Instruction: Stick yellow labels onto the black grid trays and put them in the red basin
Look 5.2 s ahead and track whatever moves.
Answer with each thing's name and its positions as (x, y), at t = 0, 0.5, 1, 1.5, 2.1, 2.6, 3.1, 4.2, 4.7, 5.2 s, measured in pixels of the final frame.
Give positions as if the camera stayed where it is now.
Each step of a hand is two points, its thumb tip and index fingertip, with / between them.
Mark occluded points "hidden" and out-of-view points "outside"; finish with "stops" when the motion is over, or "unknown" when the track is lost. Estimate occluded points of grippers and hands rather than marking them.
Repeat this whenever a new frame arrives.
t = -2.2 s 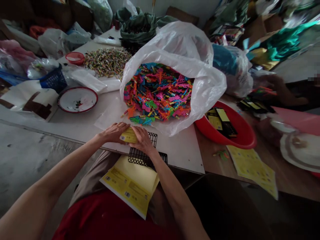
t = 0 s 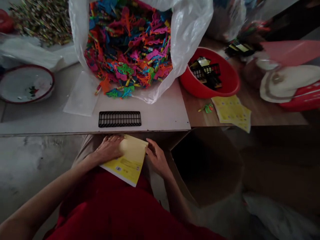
yellow label sheet: (126, 160) (120, 161) (122, 164) (113, 152) (114, 136) (116, 132) (119, 150) (122, 166) (118, 161) (118, 161)
yellow label: hidden (105, 164) (108, 172) (98, 163) (99, 142) (101, 136) (103, 141) (108, 157) (118, 112) (128, 121)
yellow label: (127, 168) (129, 171) (136, 173) (127, 159) (128, 145) (130, 136) (133, 146) (131, 166) (128, 157) (128, 157)
left hand: (120, 152)/(123, 138) (103, 154)/(102, 141) (100, 163)/(99, 147) (90, 150)/(91, 141) (93, 138)/(86, 122) (97, 133)/(96, 124) (102, 130)/(101, 133) (106, 144)/(103, 151) (101, 133)/(105, 127) (105, 118)/(108, 115)
right hand: (148, 148)/(147, 140) (139, 166)/(140, 155) (144, 166)/(145, 157) (136, 148)/(135, 141) (135, 136)/(134, 129) (137, 129)/(135, 124) (142, 138)/(140, 141) (118, 144)/(115, 145) (119, 105)/(121, 104) (123, 110)/(123, 110)

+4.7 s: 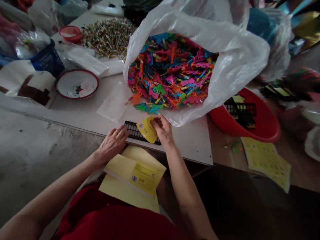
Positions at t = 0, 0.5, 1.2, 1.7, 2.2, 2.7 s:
yellow label: (147, 129) (156, 140) (137, 136) (137, 136) (137, 136) (138, 132)
left hand: (123, 142)/(128, 138) (131, 128)/(133, 127) (120, 142)/(125, 138) (120, 143)/(125, 138) (122, 144)/(128, 137) (123, 146)/(128, 140)
right hand: (151, 122)/(151, 121) (154, 129)/(153, 128) (135, 127)/(133, 127) (135, 128)/(133, 128) (135, 127)/(133, 127) (120, 141)/(120, 129)

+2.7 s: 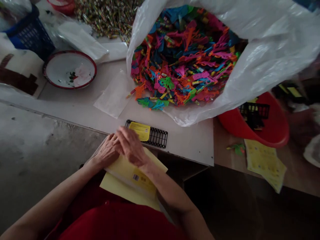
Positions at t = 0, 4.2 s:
black grid tray: (146, 135) (284, 144)
yellow label: (140, 131) (293, 133)
right hand: (120, 140)/(120, 126) (258, 138)/outside

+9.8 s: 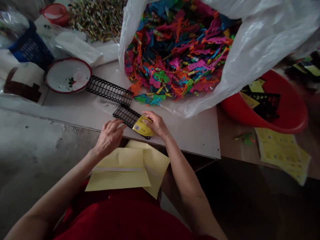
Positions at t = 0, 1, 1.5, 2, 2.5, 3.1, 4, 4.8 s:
left hand: (120, 131)/(126, 126) (126, 132)/(132, 125) (126, 133)/(134, 126) (127, 133)/(134, 126) (126, 133)/(134, 127) (126, 134)/(134, 127) (132, 130)/(138, 113) (130, 132)/(133, 107)
right hand: (144, 120)/(141, 113) (142, 120)/(139, 112) (141, 120)/(138, 112) (141, 120)/(138, 112) (150, 118)/(147, 110) (130, 144)/(137, 129) (142, 121)/(141, 121) (141, 118)/(139, 118)

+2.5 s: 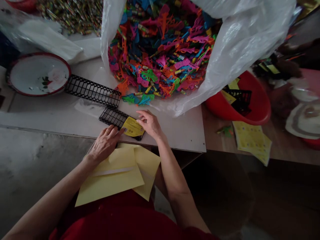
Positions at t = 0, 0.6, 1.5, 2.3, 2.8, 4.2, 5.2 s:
black grid tray: (122, 122) (122, 122) (123, 124) (124, 126) (122, 126) (126, 127) (169, 144)
black grid tray: (93, 91) (93, 91) (93, 91) (93, 91) (93, 91) (93, 91) (99, 99)
yellow label: (133, 127) (135, 127) (130, 131) (130, 128) (129, 130) (132, 130) (173, 147)
left hand: (116, 137)/(124, 129) (115, 138)/(124, 130) (122, 133)/(127, 115) (120, 136)/(121, 109) (120, 126)/(121, 108) (122, 129)/(127, 120) (112, 109)/(115, 97)
right hand: (140, 120)/(136, 112) (121, 149)/(127, 132) (132, 123)/(131, 124) (130, 120)/(129, 120) (129, 122)/(128, 121) (132, 155)/(135, 139) (169, 157)/(183, 138)

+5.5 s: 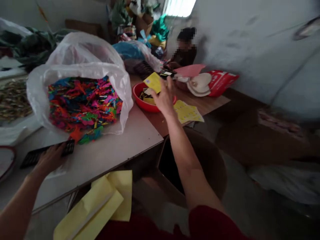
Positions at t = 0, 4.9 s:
black grid tray: (47, 154) (104, 155)

